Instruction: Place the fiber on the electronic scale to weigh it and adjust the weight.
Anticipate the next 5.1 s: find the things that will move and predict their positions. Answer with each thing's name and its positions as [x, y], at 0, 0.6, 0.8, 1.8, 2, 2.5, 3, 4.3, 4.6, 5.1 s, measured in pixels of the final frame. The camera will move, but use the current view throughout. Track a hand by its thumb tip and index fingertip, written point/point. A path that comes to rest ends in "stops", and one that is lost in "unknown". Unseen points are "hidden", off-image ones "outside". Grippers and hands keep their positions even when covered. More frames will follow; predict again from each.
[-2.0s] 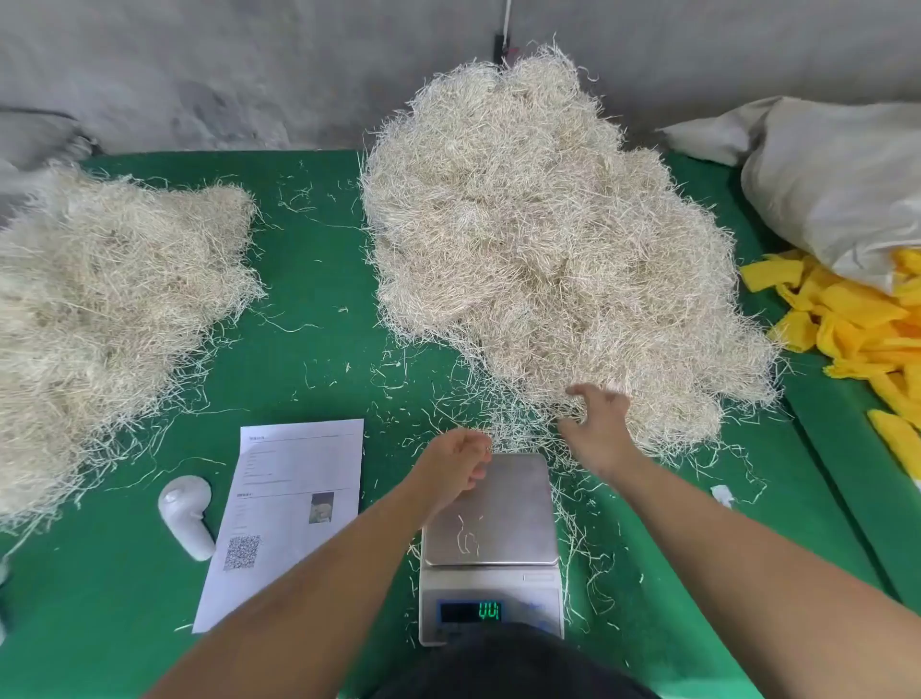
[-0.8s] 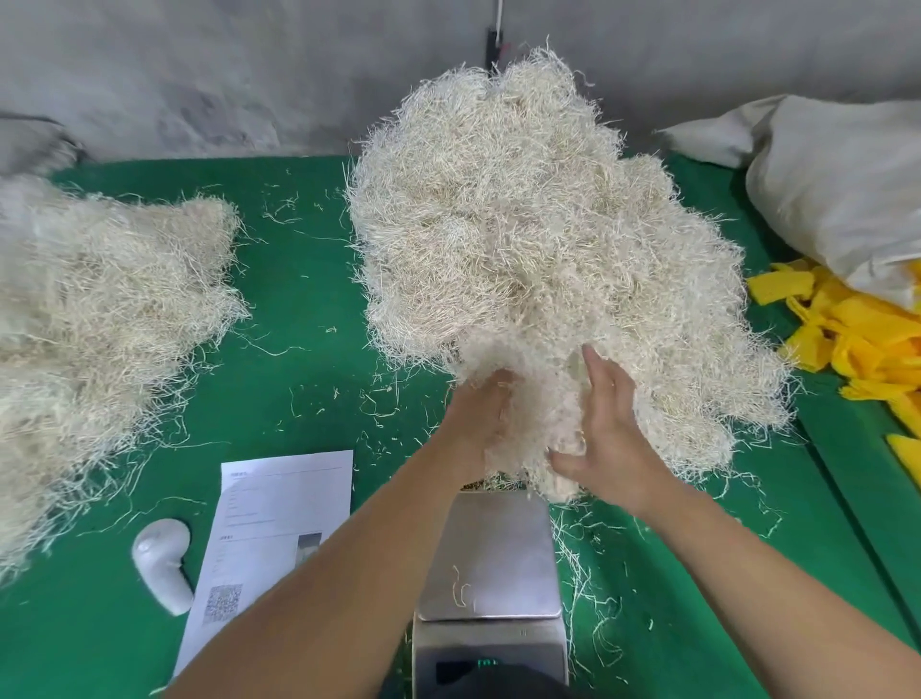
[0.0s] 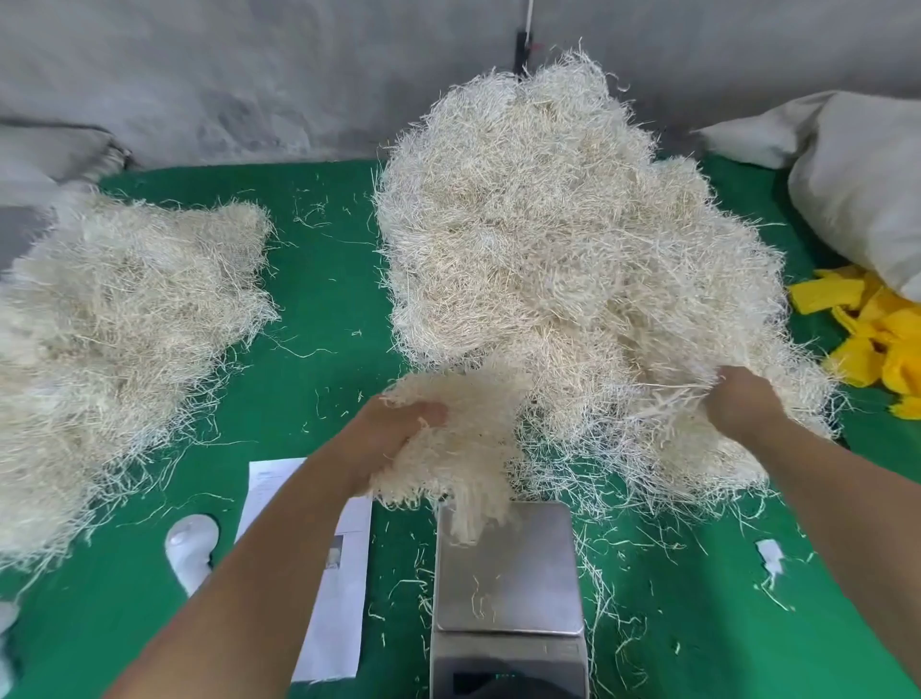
bundle of pale fiber: [453, 440] [558, 450] [543, 459] [510, 493] [516, 511] [524, 554] [511, 563] [504, 590] [504, 590] [517, 571]
left hand: [454, 413]/[455, 416] [558, 428]/[573, 434] [516, 434]/[520, 423] [539, 485]/[520, 470] [529, 483]/[481, 474] [528, 483]/[525, 482] [495, 507]/[484, 499] [485, 615]/[488, 559] [478, 611]/[469, 542] [506, 574]/[492, 512]
right hand: [723, 396]/[719, 393] [580, 391]/[523, 431] [544, 411]/[534, 415] [515, 505]/[511, 476] [505, 505]/[534, 453] [526, 487]/[524, 482] [518, 503]/[530, 492] [526, 632]/[532, 555] [529, 601]/[560, 527] [526, 528]/[545, 488]

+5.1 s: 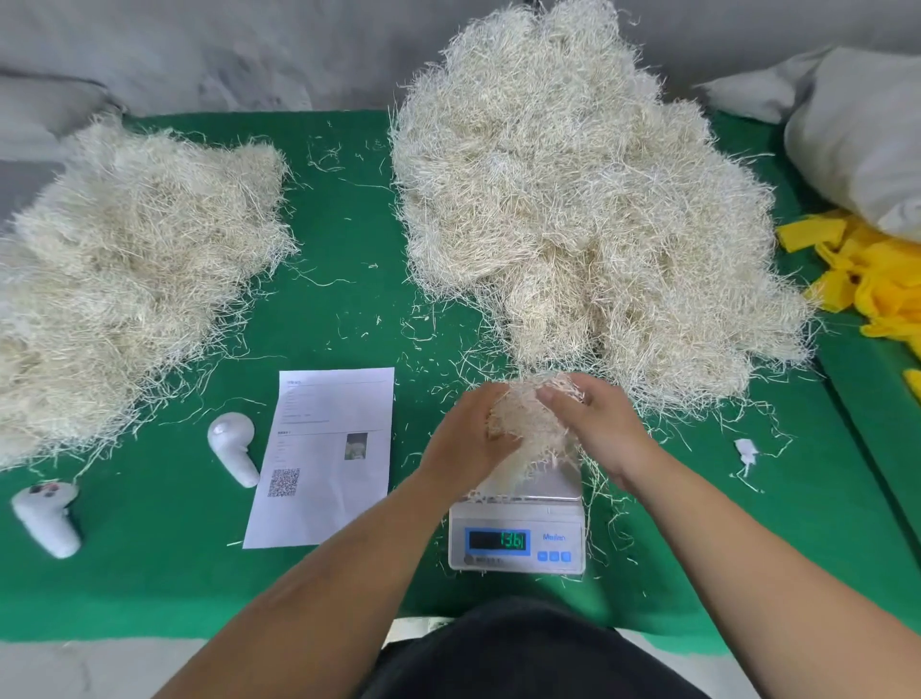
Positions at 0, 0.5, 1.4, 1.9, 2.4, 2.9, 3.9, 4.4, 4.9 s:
bundle of pale fiber: [530, 425] [508, 419] [515, 424] [508, 424] [542, 427] [513, 459] [402, 430] [514, 379] [526, 395]
left hand: [518, 437]/[507, 390] [463, 425]/[465, 412] [496, 407]/[505, 416] [491, 414]/[497, 418] [541, 439]/[547, 399] [532, 457]/[515, 470] [396, 394]/[399, 410] [514, 353]/[515, 359] [507, 383]/[492, 370]
right hand: [538, 387]/[554, 368] [567, 346]/[582, 339] [570, 326]/[595, 327] [590, 298]/[603, 305] [565, 287]/[553, 301] [596, 298]/[611, 310] [624, 271]/[635, 284] [559, 250]/[565, 238] [536, 363]/[550, 359]

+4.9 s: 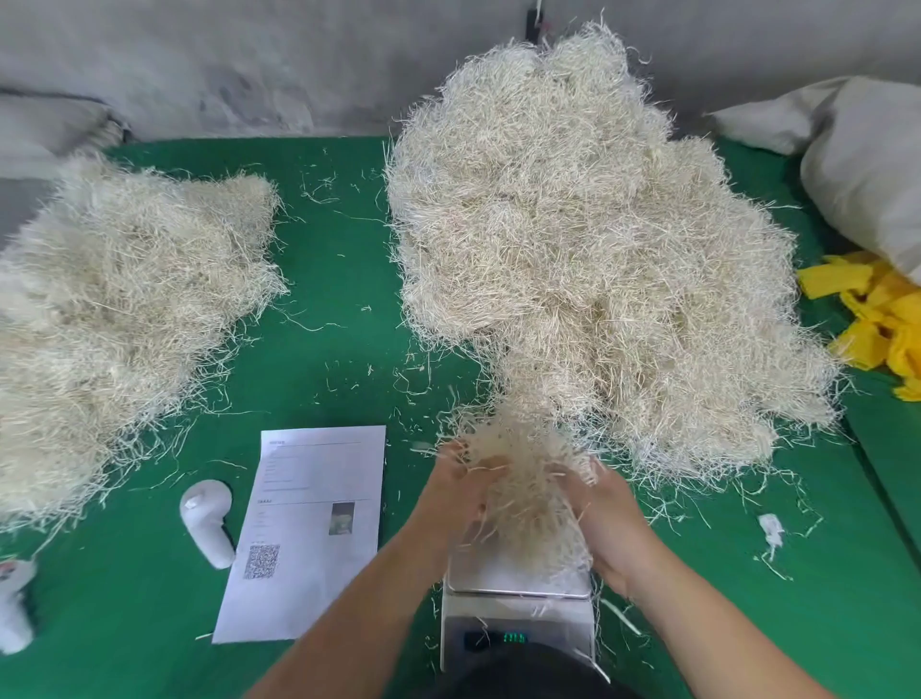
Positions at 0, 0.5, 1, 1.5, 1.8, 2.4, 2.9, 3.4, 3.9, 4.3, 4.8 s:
bundle of pale fiber: [528, 490] [483, 476] [524, 502] [529, 531] [529, 531] [529, 531] [511, 522] [520, 503] [499, 467] [522, 469] [518, 466]
left hand: [507, 473]/[490, 453] [488, 467]/[480, 449] [462, 493]/[447, 478] [489, 518]/[478, 465] [516, 536]/[513, 475] [513, 533]/[509, 474] [498, 469]/[492, 456] [525, 426]/[508, 428] [450, 400]/[460, 404] [499, 405]/[525, 420] [486, 415]/[488, 425]
right hand: [539, 456]/[554, 440] [551, 473]/[544, 458] [537, 519]/[541, 484] [557, 526]/[564, 457] [538, 553]/[554, 470] [536, 554]/[562, 470] [514, 496]/[528, 452] [529, 421]/[546, 416] [549, 388]/[545, 424] [552, 378]/[545, 423] [560, 386]/[548, 426]

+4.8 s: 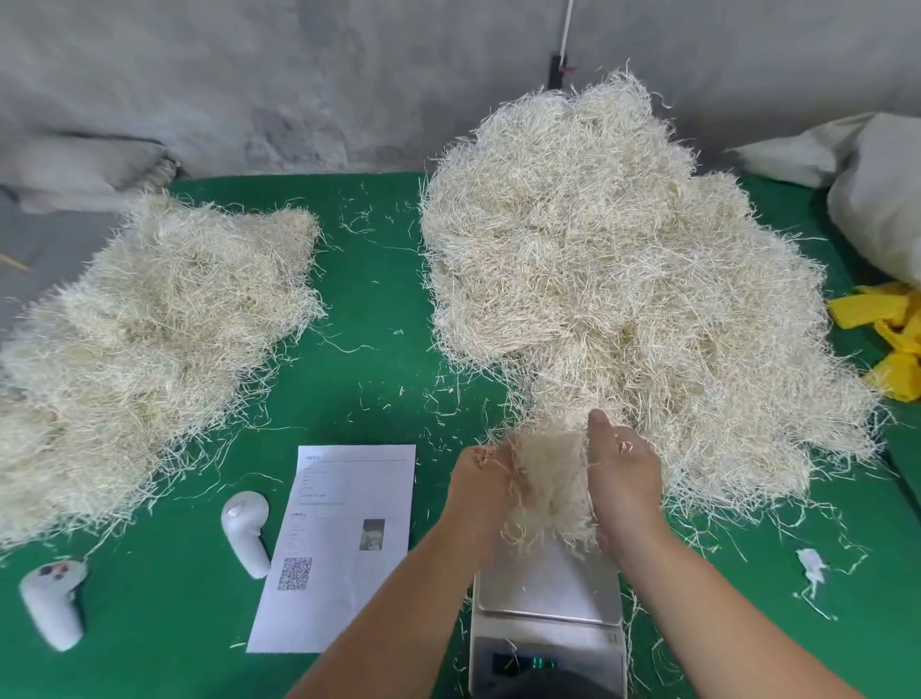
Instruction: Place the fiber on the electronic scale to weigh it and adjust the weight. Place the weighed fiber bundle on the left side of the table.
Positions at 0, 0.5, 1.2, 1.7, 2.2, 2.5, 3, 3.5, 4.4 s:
bundle of pale fiber: [551, 484] [541, 487] [590, 446] [551, 413] [545, 428] [549, 424] [548, 382] [476, 399] hidden
left hand: [519, 434]/[521, 444] [497, 430]/[515, 437] [533, 438]/[558, 437] [531, 413]/[546, 404] [516, 401]/[524, 406] [531, 401]/[569, 410] [522, 378]/[539, 343] [483, 392]/[492, 404] [257, 364]/[240, 320]
right hand: [592, 406]/[580, 446] [549, 418]/[541, 427] [626, 379]/[610, 399] [533, 431]/[522, 406] [536, 424]/[538, 407] [566, 389]/[542, 400] [551, 348]/[544, 385] [468, 401]/[474, 356] [361, 402]/[365, 347]

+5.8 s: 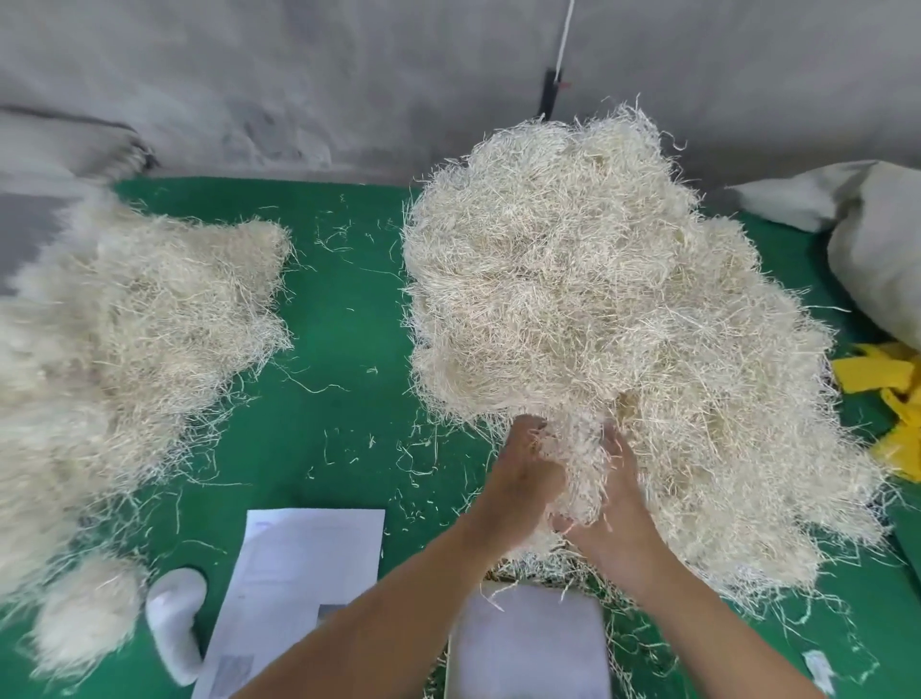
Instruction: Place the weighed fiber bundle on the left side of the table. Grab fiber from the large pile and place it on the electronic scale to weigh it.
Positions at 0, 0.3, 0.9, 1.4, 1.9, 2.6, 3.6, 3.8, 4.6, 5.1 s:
bundle of pale fiber: [573, 468] [534, 486] [565, 604] [523, 646] [549, 668] stops
small tuft of pale fiber: hidden hidden hidden hidden hidden hidden hidden [685, 491] [636, 477] [556, 414]
left hand: [555, 474]/[557, 423] [569, 473]/[558, 452] [544, 582]/[552, 558] [484, 638]/[443, 553] [463, 649]/[447, 604] outside/[545, 630] [548, 642]/[540, 566] [577, 593]/[572, 528] [643, 481]/[643, 508] [503, 374]/[524, 363]
right hand: [553, 520]/[578, 436] [534, 527]/[519, 477] [575, 556]/[571, 581] [556, 658]/[591, 569] outside/[588, 603] outside/[594, 622] [652, 546]/[676, 487] [659, 495]/[678, 460] [637, 555]/[639, 462] [710, 497]/[705, 482]

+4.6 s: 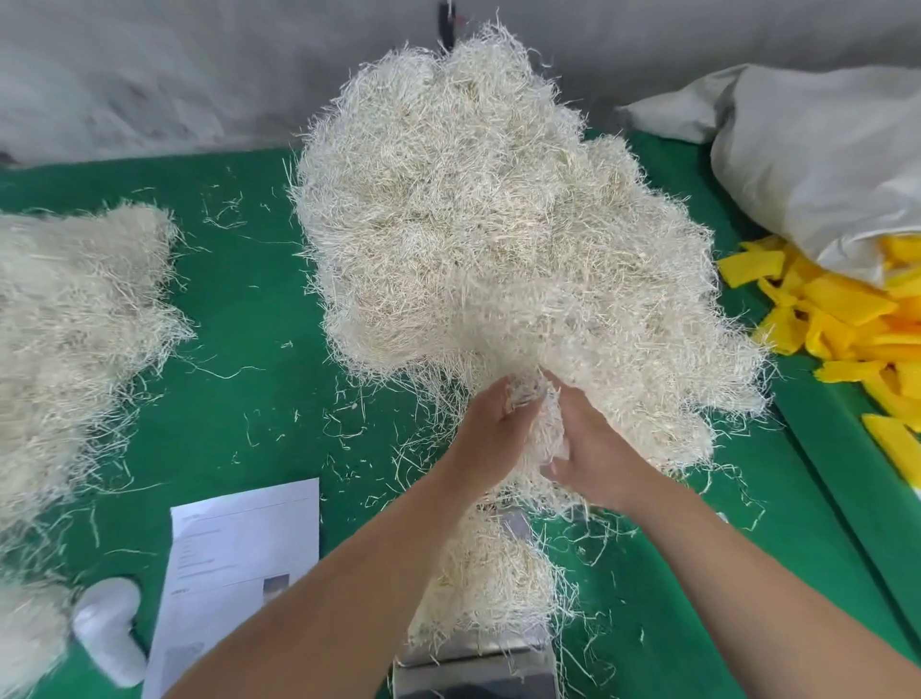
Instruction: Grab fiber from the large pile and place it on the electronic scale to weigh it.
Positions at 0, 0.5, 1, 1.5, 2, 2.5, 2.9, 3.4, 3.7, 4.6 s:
small tuft of pale fiber: [532, 392] [458, 349] [458, 366] [449, 351] [371, 376] [303, 432] [398, 403] [298, 468] [333, 479] [467, 519]
left hand: [535, 393]/[535, 417] [388, 317]/[405, 301] [436, 300]/[458, 310] [445, 361]/[441, 340] [342, 378]/[350, 364] [282, 423]/[279, 427] [390, 364]/[392, 386] [278, 437]/[315, 436] [331, 453]/[345, 469] [355, 522]/[355, 510]
right hand: [546, 463]/[537, 379] [613, 401]/[610, 388] [480, 442]/[502, 341] [466, 426]/[469, 373] [559, 405]/[551, 401] [581, 401]/[589, 365] [452, 517]/[438, 421] [583, 393]/[564, 393] [550, 428]/[557, 334] [479, 505]/[484, 473]

